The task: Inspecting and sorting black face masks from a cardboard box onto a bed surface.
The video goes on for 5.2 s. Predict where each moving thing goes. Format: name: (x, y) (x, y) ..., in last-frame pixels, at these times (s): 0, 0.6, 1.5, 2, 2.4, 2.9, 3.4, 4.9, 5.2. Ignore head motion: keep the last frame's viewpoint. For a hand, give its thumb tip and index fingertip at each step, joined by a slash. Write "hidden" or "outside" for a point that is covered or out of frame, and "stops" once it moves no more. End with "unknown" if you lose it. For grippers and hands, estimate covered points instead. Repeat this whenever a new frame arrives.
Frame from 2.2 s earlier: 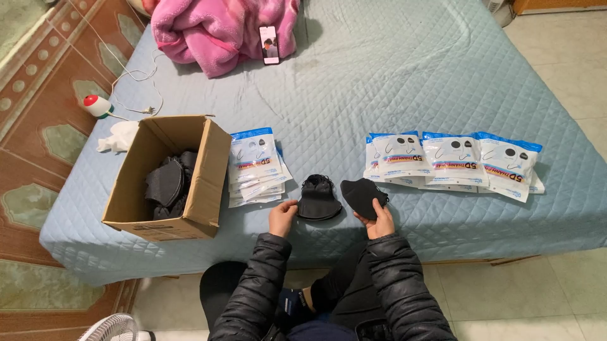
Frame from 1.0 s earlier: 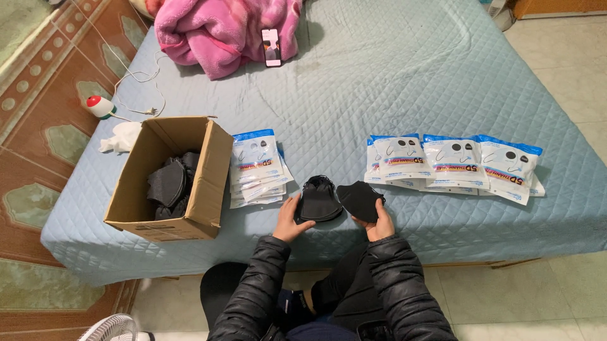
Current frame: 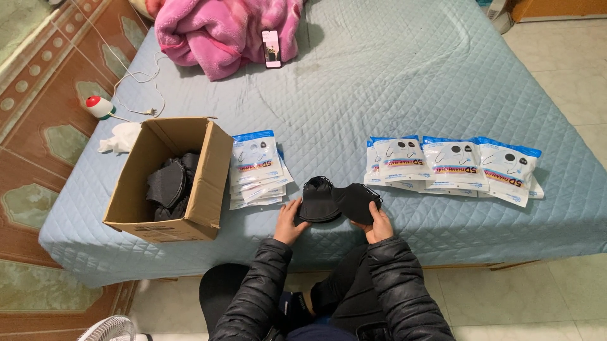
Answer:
handful of black face masks: (357, 203) (356, 202) (353, 202) (344, 206) (345, 207) (343, 205) (363, 199) (342, 207) (343, 208)
left hand: (311, 225)/(301, 196) (310, 224)/(301, 197) (300, 221)/(294, 192) (326, 214)/(321, 195) (325, 214)/(321, 198) (315, 210)/(317, 206) (301, 204)/(299, 196) (325, 213)/(317, 193) (326, 214)/(319, 194)
right hand: (372, 202)/(364, 199) (369, 202)/(364, 199) (365, 201)/(361, 200) (353, 200)/(354, 208) (350, 201)/(354, 209) (356, 203)/(356, 202) (373, 199)/(372, 197) (350, 201)/(359, 211) (347, 200)/(355, 211)

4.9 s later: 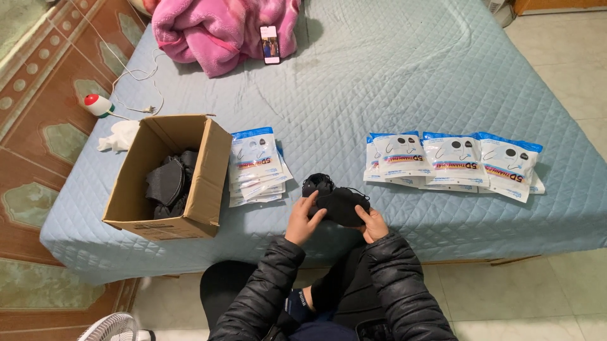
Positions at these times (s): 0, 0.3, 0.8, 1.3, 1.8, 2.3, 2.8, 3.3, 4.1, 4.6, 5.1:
handful of black face masks: (342, 206) (343, 206) (345, 207) (344, 206) (361, 198) (360, 198) (358, 200) (353, 203) (341, 207) (338, 208) (359, 201)
left hand: (325, 212)/(317, 191) (326, 212)/(319, 192) (326, 212)/(323, 202) (319, 208)/(318, 207) (298, 195)/(298, 190) (299, 208)/(298, 199) (297, 206)/(296, 202) (294, 206)/(295, 202) (317, 212)/(317, 202) (312, 209)/(313, 206) (299, 197)/(298, 189)
right hand: (350, 199)/(360, 209) (348, 198)/(356, 209) (348, 201)/(351, 206) (354, 204)/(354, 204) (369, 198)/(368, 199) (371, 200)/(368, 200) (368, 202)/(365, 203) (364, 202)/(361, 204) (354, 207)/(352, 208) (356, 203)/(350, 208) (374, 198)/(365, 198)

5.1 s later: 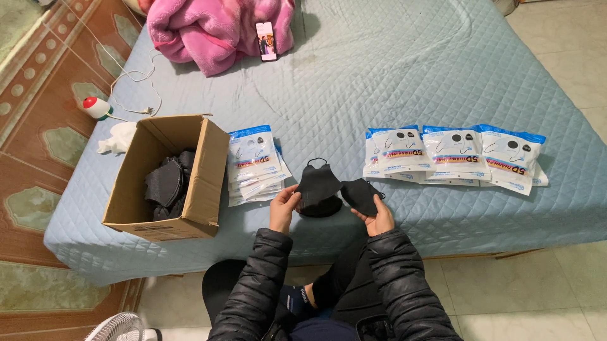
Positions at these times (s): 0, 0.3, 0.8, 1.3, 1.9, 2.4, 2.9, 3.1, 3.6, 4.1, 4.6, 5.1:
stack of black face masks: (320, 206) (320, 206) (320, 206) (320, 206) (320, 206) (320, 206) (320, 206) (304, 200) (306, 202) (299, 201) (298, 221) (258, 245)
handful of black face masks: (360, 196) (360, 196) (353, 198) (342, 205) (357, 199) (357, 197) (324, 193) hidden hidden hidden hidden hidden
left hand: (300, 194)/(298, 186) (300, 205)/(299, 196) (299, 205)/(294, 195) (321, 206)/(320, 197) (296, 188)/(297, 182) (297, 201)/(294, 193) (309, 195)/(310, 187) (307, 201)/(306, 194) (318, 208)/(306, 207) (318, 214)/(313, 198) (313, 206)/(313, 212) (335, 241)/(327, 205)
right hand: (375, 192)/(366, 192) (374, 194)/(365, 193) (365, 197)/(357, 199) (353, 202)/(351, 205) (364, 194)/(362, 193) (362, 197)/(366, 190) (334, 196)/(336, 183) (334, 200)/(341, 190) (327, 211)/(336, 200) (330, 215)/(341, 192) (329, 214)/(331, 215) (321, 233)/(320, 230)

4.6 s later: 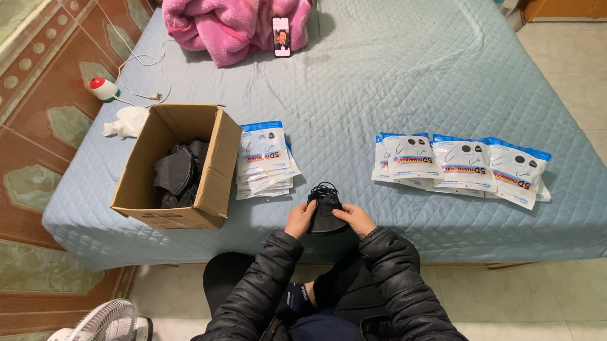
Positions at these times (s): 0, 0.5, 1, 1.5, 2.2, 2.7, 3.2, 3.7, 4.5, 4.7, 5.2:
stack of black face masks: (326, 210) (322, 228) (298, 244) (273, 241) (267, 231) (268, 236) (284, 240) (289, 249) (302, 256) (305, 256) (309, 255)
white and blue mask pouch: (264, 148) (264, 148) (264, 148) (264, 148) (274, 141) (296, 138) (303, 193) (326, 205) (328, 209) (328, 211) (322, 213)
left hand: (316, 202)/(315, 209) (339, 237)/(334, 202) (314, 250)/(313, 238) (285, 252)/(290, 240) (283, 250)/(287, 239) (285, 248)/(290, 236) (307, 237)/(302, 224) (303, 236)/(302, 217) (315, 238)/(309, 230) (318, 232)/(314, 230) (313, 231)/(312, 228)
right hand: (332, 212)/(333, 213) (324, 229)/(323, 226) (312, 237)/(310, 232) (281, 174)/(281, 161) (287, 163)/(289, 165) (314, 152)/(315, 151) (312, 214)/(316, 214) (318, 219)/(322, 219) (311, 229)/(310, 218) (313, 229)/(313, 212) (318, 230)/(322, 233)

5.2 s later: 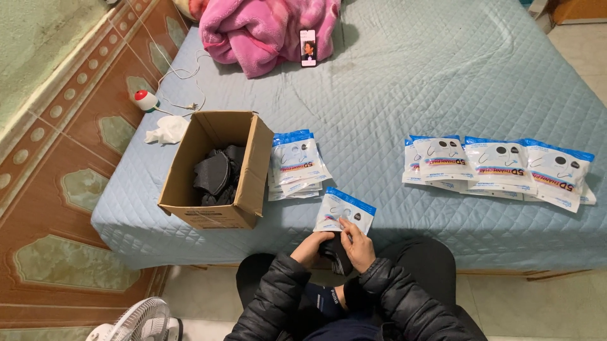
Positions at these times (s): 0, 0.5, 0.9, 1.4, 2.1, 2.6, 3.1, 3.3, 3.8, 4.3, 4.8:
white and blue mask pouch: (345, 214) (348, 214) (353, 217) (344, 219) (345, 217) (402, 190) (527, 173) stops
left hand: (335, 233)/(333, 231) (327, 246)/(333, 235) (337, 251)/(340, 244) (342, 235)/(340, 232) (347, 235)/(347, 233) (321, 247)/(328, 241) (281, 264)/(288, 257) (277, 268)/(284, 261) (272, 255)/(279, 247) (220, 181)/(210, 176) (214, 191)/(200, 171)
right hand: (341, 232)/(344, 236) (342, 233)/(342, 218) (344, 232)/(344, 218) (331, 240)/(332, 236) (355, 227)/(355, 233) (425, 209)/(421, 201) (546, 187)/(548, 181) (546, 189)/(548, 182) (542, 194)/(555, 201) (348, 232)/(360, 210) (342, 233)/(357, 212)

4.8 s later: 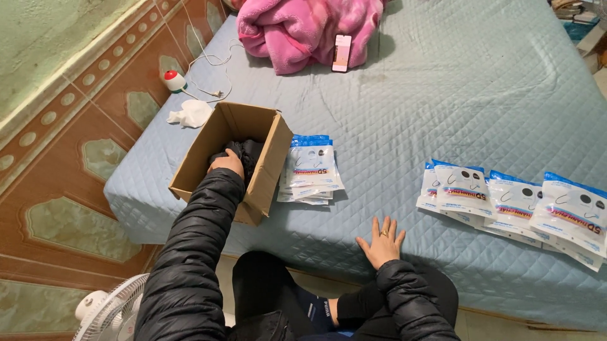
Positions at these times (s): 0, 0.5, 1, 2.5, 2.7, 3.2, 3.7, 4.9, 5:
bundle of black face masks: (232, 154) (222, 157) (205, 127) (382, 231) (383, 229) (376, 231) stops
left hand: (234, 173)/(224, 150) (220, 167)/(214, 152) (203, 140)/(197, 124) (361, 247)/(379, 233) (368, 248)/(379, 226) (361, 233)/(350, 214) (360, 234)/(350, 218) (357, 236)/(351, 227) (354, 231)/(351, 228)
right hand: (357, 237)/(376, 219) (358, 239)/(377, 220) (359, 236)/(378, 218) (390, 218)/(369, 222) (389, 217)/(370, 218) (391, 217)/(368, 218) (388, 220)/(371, 220) (375, 225)/(368, 223) (375, 224)/(368, 223)

